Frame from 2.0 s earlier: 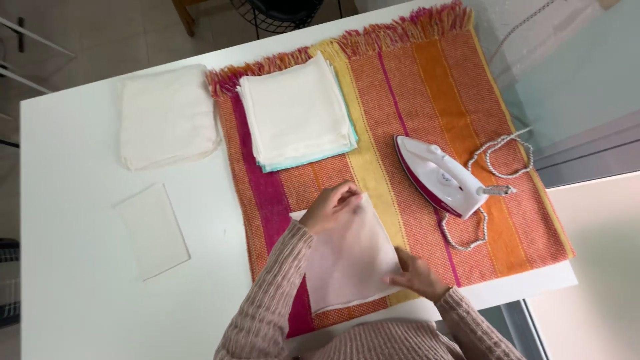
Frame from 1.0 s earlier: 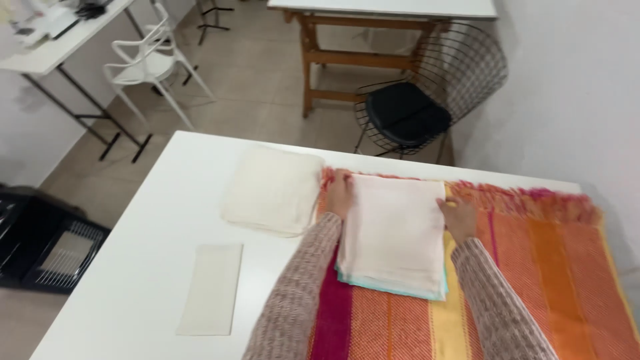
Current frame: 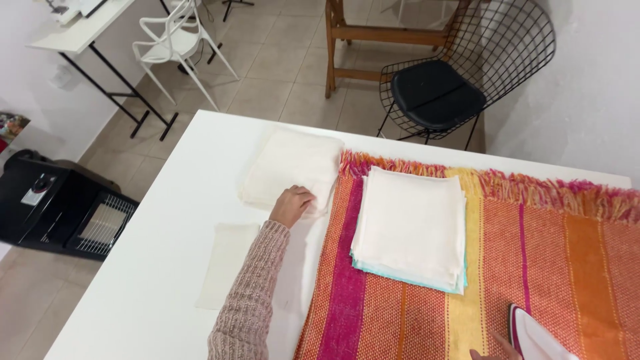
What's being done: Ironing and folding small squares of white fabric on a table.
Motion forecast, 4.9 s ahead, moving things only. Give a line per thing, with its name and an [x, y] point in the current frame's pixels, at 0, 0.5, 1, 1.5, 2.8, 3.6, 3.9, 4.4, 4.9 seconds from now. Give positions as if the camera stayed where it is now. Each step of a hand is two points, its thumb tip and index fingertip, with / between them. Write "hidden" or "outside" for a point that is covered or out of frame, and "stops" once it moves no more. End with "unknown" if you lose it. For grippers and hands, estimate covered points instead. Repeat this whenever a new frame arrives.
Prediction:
white and magenta iron: [540, 340] [540, 340] [540, 340] [540, 340] outside outside outside outside outside
white fabric square: [292, 170] [301, 196] outside outside outside outside stops
left hand: [309, 202]/[314, 198] [356, 212]/[365, 206] outside/[387, 348] outside [377, 345]/[368, 334] [315, 329]/[319, 313] [315, 330]/[322, 314] [322, 330]/[325, 313] [328, 333]/[327, 315]
right hand: [467, 342]/[485, 327] [444, 338]/[459, 311] outside outside outside outside outside outside outside

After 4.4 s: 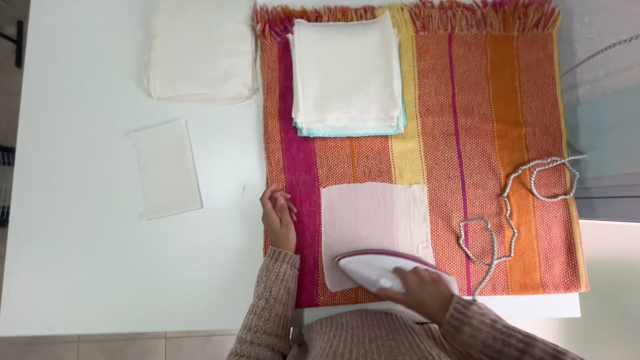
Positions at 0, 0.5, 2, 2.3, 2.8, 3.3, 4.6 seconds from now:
white and magenta iron: [392, 278] [427, 236] [476, 206] stops
white fabric square: [375, 232] [375, 232] [417, 238] [422, 234] [425, 235] [387, 242] [133, 238]
left hand: [277, 198]/[277, 185] [285, 200]/[280, 187] [431, 180]/[431, 178] [422, 162]/[428, 162] [373, 208]/[382, 213] [346, 237]/[337, 248] [85, 248]/[85, 232]
right hand: [379, 296]/[395, 271] [415, 233]/[432, 239] [436, 278]/[431, 279] [440, 274]/[433, 279] [401, 266]/[403, 270] [423, 257]/[437, 240] [203, 258]/[211, 250]

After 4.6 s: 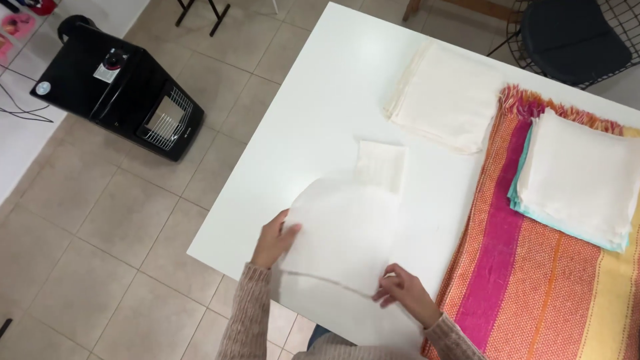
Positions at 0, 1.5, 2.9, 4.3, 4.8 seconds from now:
white fabric square: [338, 235] [296, 235] hidden hidden hidden
white fabric square: [381, 166] [436, 220] [309, 213] [277, 224] [277, 224]
left hand: [302, 225]/[296, 209] [395, 255]/[397, 244] [250, 240]/[256, 232] [422, 157]/[425, 156] [445, 137]/[450, 133]
right hand: [382, 280]/[383, 275] [483, 274]/[486, 270] [339, 262]/[337, 263] [483, 333]/[470, 328] unknown

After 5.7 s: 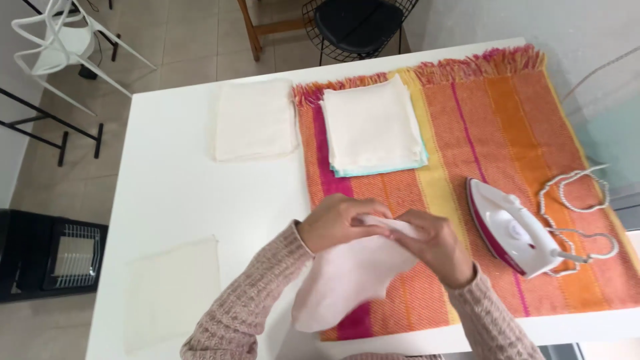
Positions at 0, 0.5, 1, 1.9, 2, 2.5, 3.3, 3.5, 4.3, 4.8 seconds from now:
white and magenta iron: [512, 230] [512, 230] [512, 230] [512, 230] [512, 230] [502, 228] [406, 316] [392, 270] [438, 251] [441, 323]
white fabric square: [348, 275] [427, 232] [408, 271] [405, 265] [404, 261] [402, 256] stops
left hand: [383, 239]/[389, 220] [374, 235]/[378, 233] [370, 303]/[379, 311] [362, 220]/[360, 216] [362, 220]/[360, 215] [330, 256]/[323, 241] [310, 262]/[304, 245] [310, 263]/[303, 246] [340, 251]/[332, 232] [343, 246]/[331, 228]
right hand: [391, 240]/[392, 227] [491, 237]/[494, 233] [478, 313]/[467, 309] [434, 216]/[437, 210] [434, 213]/[438, 208] [499, 220]/[506, 222] [399, 332]/[407, 310] [389, 283]/[401, 262] [436, 253]/[444, 250] [433, 337]/[442, 308]

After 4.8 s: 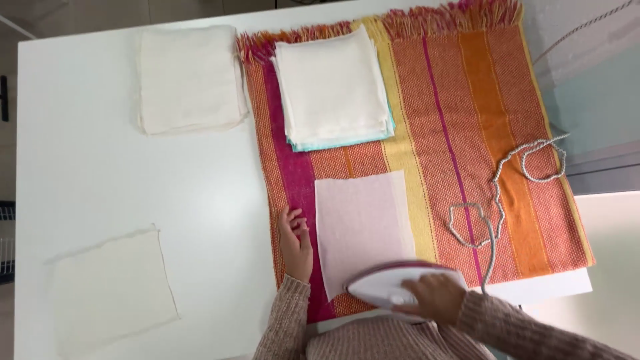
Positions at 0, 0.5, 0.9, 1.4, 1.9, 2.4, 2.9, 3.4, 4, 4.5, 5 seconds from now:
white and magenta iron: [402, 288] [448, 182] [478, 165] [478, 165] [478, 165] [478, 165] [478, 165] [478, 165] [460, 174] [436, 173] [422, 172]
left hand: [302, 223]/[288, 205] [331, 196]/[317, 172] [328, 190]/[325, 183] [317, 185]/[317, 182] [317, 187]/[318, 183] [309, 190]/[316, 188] [309, 193]/[317, 188] [403, 202]/[403, 175] [402, 204]/[398, 178] [365, 184]/[368, 165] [351, 181]/[352, 179]
right hand: [394, 302]/[404, 275] [435, 172]/[456, 173] [387, 172]/[388, 153] [363, 182]/[365, 175] [392, 175]/[393, 170] [399, 175]/[399, 174] [403, 175]/[401, 177] [403, 180]/[402, 177] [455, 169]/[460, 161] [436, 179]/[442, 163] [420, 180]/[426, 163]

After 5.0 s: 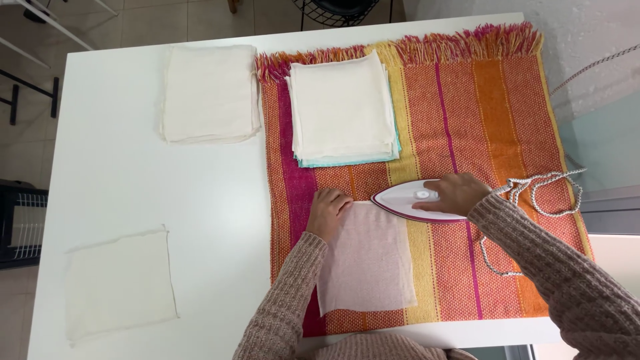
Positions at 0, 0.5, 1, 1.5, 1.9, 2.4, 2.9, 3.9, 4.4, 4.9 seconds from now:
white and magenta iron: [422, 200] [400, 199] [384, 198] [365, 198] [352, 201] [359, 204] [403, 206] [410, 209] [465, 209] [465, 209]
left hand: [351, 203]/[352, 201] [318, 202]/[321, 199] [312, 203]/[318, 201] [295, 212]/[305, 204] [285, 216]/[287, 195] [291, 225]/[292, 194] [296, 224]/[304, 198] [295, 219]/[307, 194] [309, 260]/[322, 245] [324, 317]/[326, 308]
right hand: [419, 208]/[428, 192] [394, 205]/[406, 191] [372, 202]/[388, 189] [355, 205]/[373, 192] [339, 206]/[356, 192] [347, 205]/[365, 193] [391, 206]/[405, 191] [393, 205]/[412, 196] [421, 262]/[415, 253] [414, 314]/[406, 310]

